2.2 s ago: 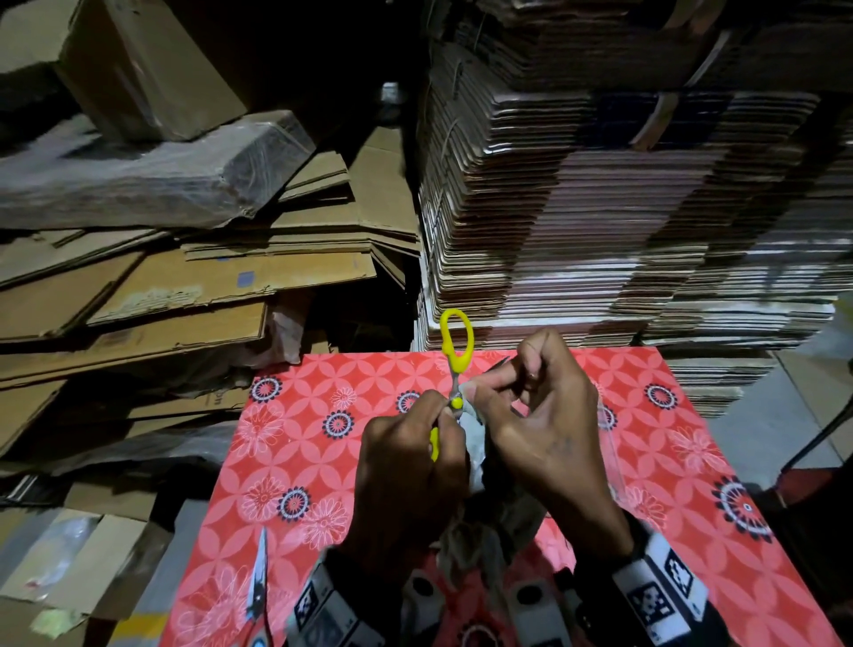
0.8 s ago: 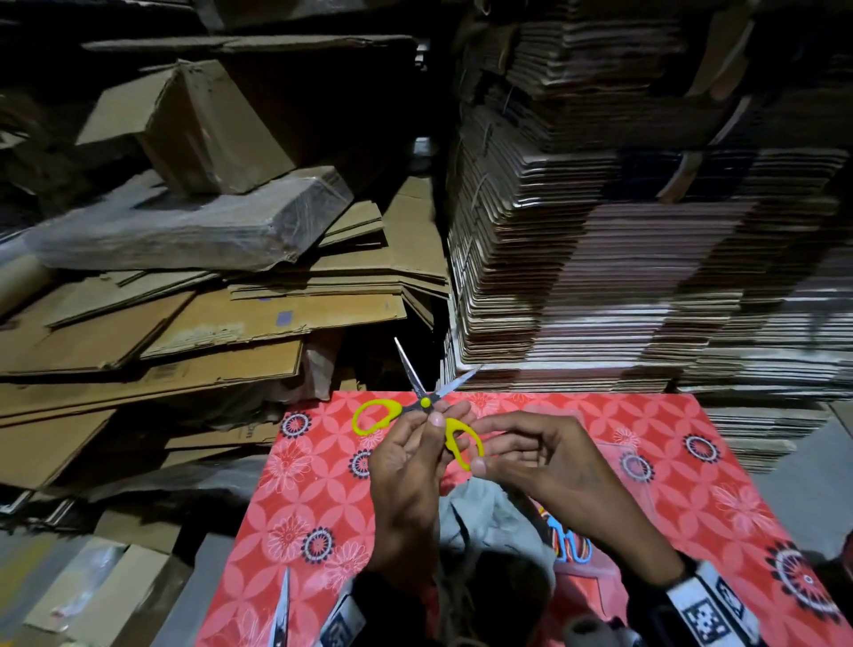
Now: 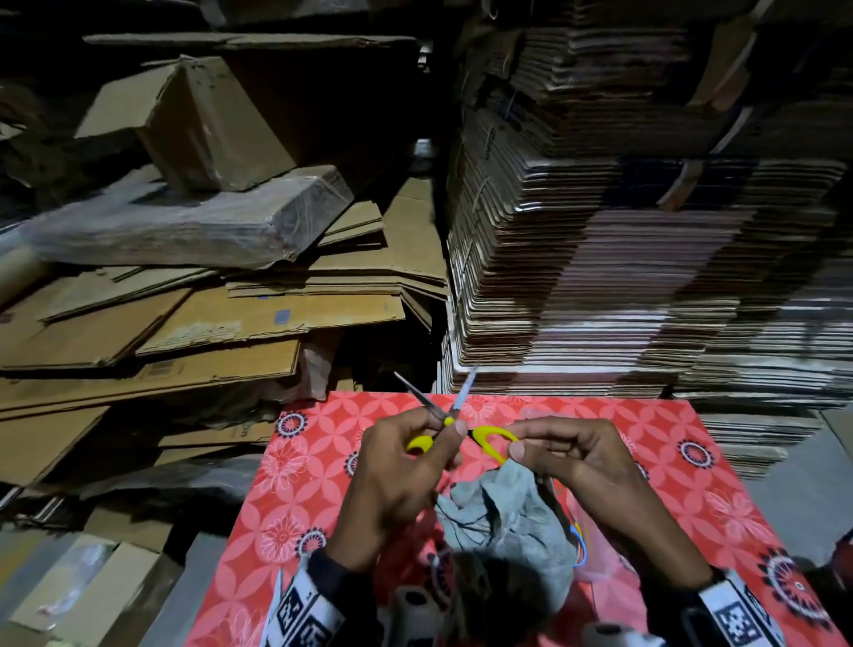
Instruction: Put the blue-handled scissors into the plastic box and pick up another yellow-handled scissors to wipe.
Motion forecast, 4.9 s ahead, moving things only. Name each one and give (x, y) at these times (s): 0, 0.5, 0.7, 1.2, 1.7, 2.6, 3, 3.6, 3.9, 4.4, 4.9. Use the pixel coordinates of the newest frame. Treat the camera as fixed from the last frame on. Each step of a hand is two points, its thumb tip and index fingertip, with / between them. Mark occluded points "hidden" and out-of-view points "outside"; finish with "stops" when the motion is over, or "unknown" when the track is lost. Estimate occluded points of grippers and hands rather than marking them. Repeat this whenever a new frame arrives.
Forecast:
yellow-handled scissors: (450, 423) (442, 441) (453, 453) (460, 467) (475, 476) (469, 489) (464, 481) (455, 483) (470, 486) (463, 478) (450, 474)
grey-green cloth: (507, 536) (554, 512) (540, 459) (474, 544) (486, 536) (529, 493) (503, 469) (518, 472) (494, 459) (501, 452) (506, 454)
left hand: (463, 420)/(457, 446) (454, 437)/(439, 483) (466, 451)/(448, 489) (471, 464)/(442, 511) (477, 480)/(461, 516) (470, 497)/(446, 535) (468, 486)/(448, 521) (457, 489)/(429, 525) (467, 496)/(439, 525) (465, 487)/(438, 524) (455, 479)/(441, 522)
right hand: (518, 453)/(508, 436) (577, 411)/(576, 400) (536, 411)/(544, 404) (476, 474)/(485, 440) (488, 472)/(484, 459) (533, 405)/(539, 394) (479, 482)/(500, 411) (524, 428)/(539, 406) (480, 456)/(485, 434) (481, 456)/(491, 431) (507, 420)/(529, 402)

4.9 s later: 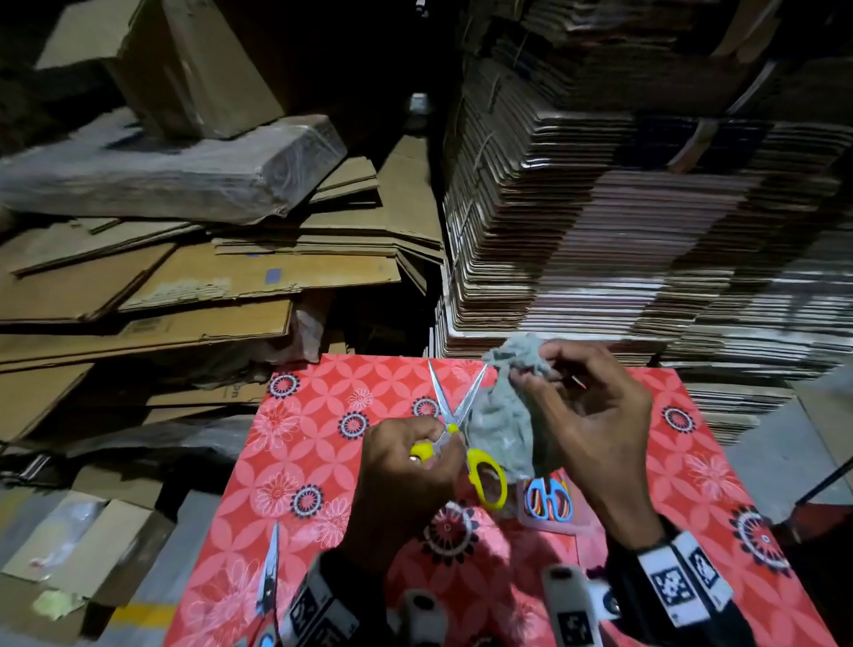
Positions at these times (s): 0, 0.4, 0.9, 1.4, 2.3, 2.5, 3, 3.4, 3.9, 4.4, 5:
yellow-handled scissors: (453, 430) (472, 441) (468, 442) (461, 452) (464, 440) (456, 429) (469, 441) (464, 434) (446, 419) (469, 405) (461, 426)
grey-green cloth: (509, 411) (500, 409) (505, 420) (483, 394) (507, 393) (516, 390) (501, 410) (483, 414) (481, 468) stops
left hand: (457, 435)/(444, 475) (468, 446)/(433, 472) (466, 448)/(448, 473) (480, 462)/(466, 471) (470, 445)/(457, 472) (465, 430)/(439, 462) (473, 447)/(457, 477) (469, 441)/(451, 473) (445, 434)/(455, 454) (460, 403)/(479, 416) (457, 420)/(478, 421)
right hand: (512, 378)/(536, 359) (506, 369)/(518, 350) (507, 373)/(515, 353) (465, 436)/(468, 406) (511, 347)/(528, 327) (528, 364)/(545, 339) (500, 367)/(511, 346) (477, 400)/(487, 378) (510, 386)/(510, 378) (487, 448)/(481, 436) (483, 430)/(492, 427)

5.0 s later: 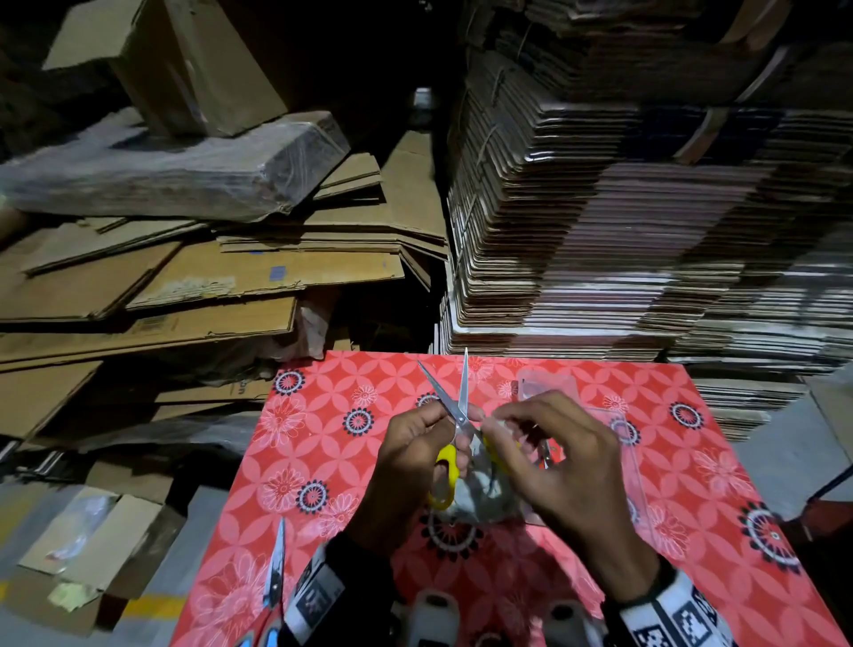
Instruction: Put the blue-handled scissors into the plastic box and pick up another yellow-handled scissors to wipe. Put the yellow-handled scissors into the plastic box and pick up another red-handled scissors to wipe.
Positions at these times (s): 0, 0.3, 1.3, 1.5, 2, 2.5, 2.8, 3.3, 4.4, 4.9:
yellow-handled scissors: (462, 423) (466, 422) (564, 434) (570, 432) (562, 456) (559, 465) (558, 464) (539, 473) stops
red-handled scissors: (275, 583) (275, 583) (275, 583) (275, 583) (275, 583) (275, 583) (275, 583) hidden (271, 604) (341, 515)
left hand: (460, 416)/(480, 417) (462, 415)/(486, 413) (555, 446)/(553, 456) (557, 437)/(551, 460) (547, 455)/(545, 473) (552, 468)/(558, 469) (549, 453)/(557, 463) (394, 447)/(390, 474) outside (302, 549)/(298, 546)
right hand: (485, 426)/(494, 423) (511, 446)/(507, 447) (589, 452)/(601, 479) (589, 453)/(602, 480) (574, 456)/(590, 486) (586, 486)/(588, 497) (570, 470)/(569, 477) (414, 478)/(414, 492) (281, 632)/(299, 629) (364, 556)/(379, 579)

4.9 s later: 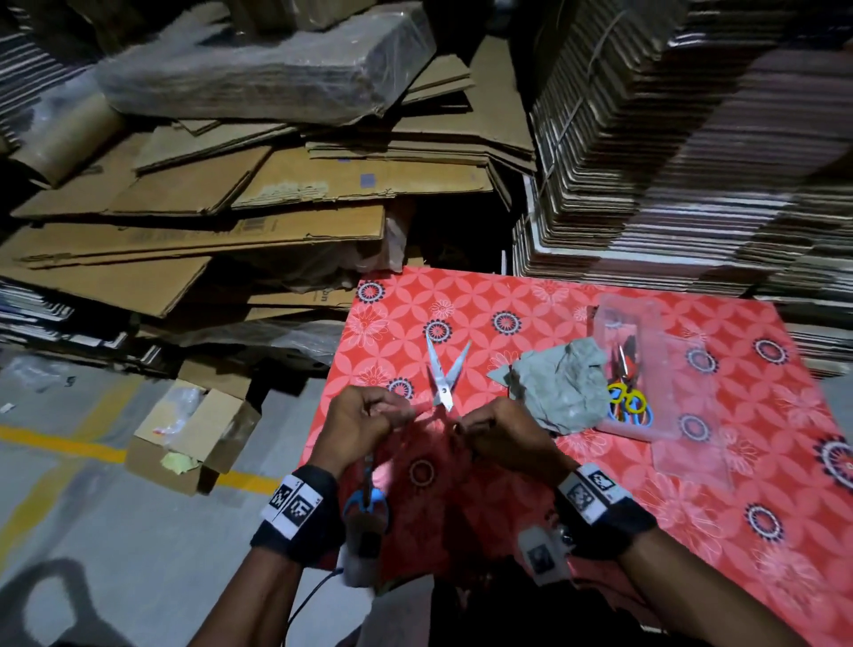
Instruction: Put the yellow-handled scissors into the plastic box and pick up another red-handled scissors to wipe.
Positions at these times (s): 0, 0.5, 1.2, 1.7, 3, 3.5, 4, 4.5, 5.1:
grey-green cloth: (557, 386) (557, 386) (556, 377) (593, 360) (567, 369) (583, 350) (595, 311) (561, 360) (559, 385)
red-handled scissors: (444, 396) (514, 344) (536, 322) (570, 327) (589, 324) (608, 311) (578, 281) (587, 279) (586, 295)
left hand: (414, 419)/(411, 415) (493, 333)/(494, 361) (497, 334)/(499, 356) (521, 328)/(520, 321) (543, 328)/(535, 324) (554, 322)/(532, 333) (516, 290)/(500, 305) (538, 279)/(526, 290) (544, 293)/(527, 304)
right hand: (467, 430)/(479, 450) (498, 397)/(497, 406) (592, 345)/(597, 351) (591, 304)/(594, 307) (568, 317)/(551, 323) (610, 288)/(597, 281) (627, 269)/(607, 265) (563, 299)/(547, 301) (546, 338)/(530, 334)

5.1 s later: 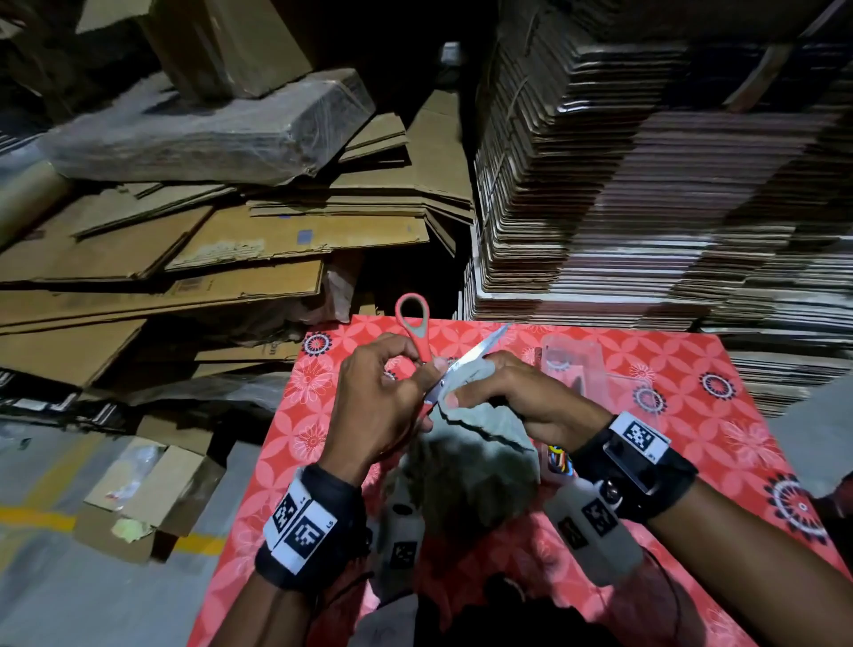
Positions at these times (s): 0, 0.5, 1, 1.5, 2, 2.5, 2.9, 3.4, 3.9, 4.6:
grey-green cloth: (473, 451) (500, 475) (510, 493) (521, 488) (479, 439) (490, 408) (494, 415) (473, 398) (448, 412) (469, 417)
red-handled scissors: (437, 383) (452, 405) (445, 408) (442, 399) (361, 350) (377, 359) (371, 354) (409, 357) (422, 362) (436, 368)
left hand: (441, 360)/(422, 374) (452, 376)/(437, 404) (439, 388)/(422, 410) (429, 379)/(416, 402) (358, 338)/(350, 358) (373, 354)/(369, 372) (373, 342)/(369, 354) (407, 345)/(416, 370) (418, 357)/(429, 370) (434, 369)/(441, 376)
right hand: (446, 407)/(437, 400) (471, 427)/(459, 422) (482, 442)/(479, 439) (506, 446)/(504, 439) (492, 387)/(501, 413) (495, 390)/(499, 384) (518, 356)/(537, 357) (479, 348)/(494, 349) (448, 363)/(451, 337) (481, 356)/(469, 348)

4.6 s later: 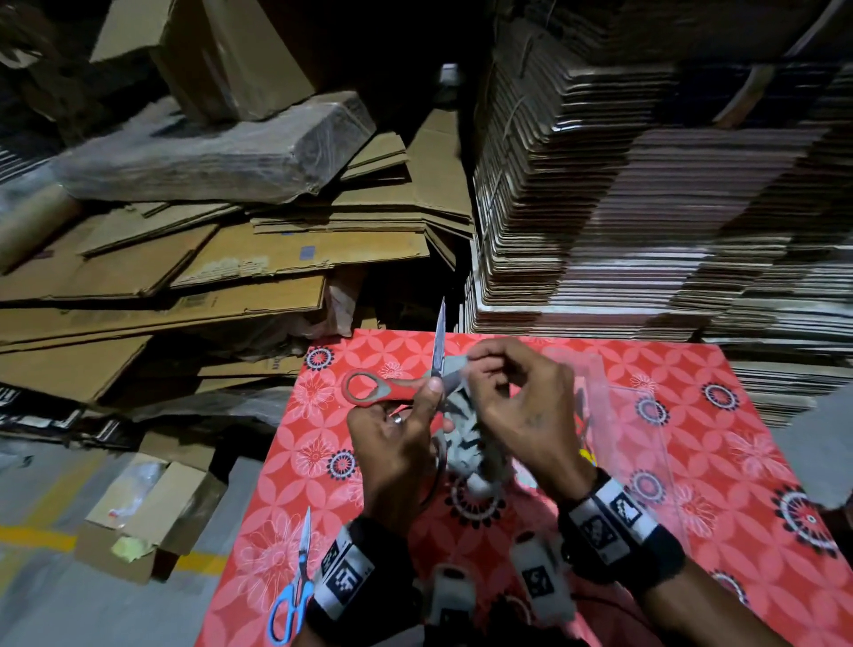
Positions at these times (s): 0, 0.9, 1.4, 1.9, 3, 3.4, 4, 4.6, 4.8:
grey-green cloth: (469, 430) (488, 389) (471, 405) (452, 393) (464, 415) (479, 404) (486, 404) (517, 388) (543, 371)
red-handled scissors: (436, 382) (402, 374) (411, 366) (421, 365) (423, 371) (425, 376) (422, 375) (428, 377) (412, 392)
left hand: (434, 382)/(441, 389) (401, 357)/(410, 386) (401, 372)/(420, 385) (411, 361)/(417, 378) (411, 371)/(427, 385) (413, 376)/(429, 399) (419, 369)/(422, 380) (418, 376)/(428, 393) (400, 369)/(416, 394)
right hand: (480, 369)/(468, 361) (524, 329)/(530, 316) (483, 328)/(491, 325) (459, 348)/(480, 309) (467, 357)/(476, 335) (499, 338)/(515, 318) (487, 363)/(501, 338) (544, 335)/(562, 300) (558, 322)/(574, 290)

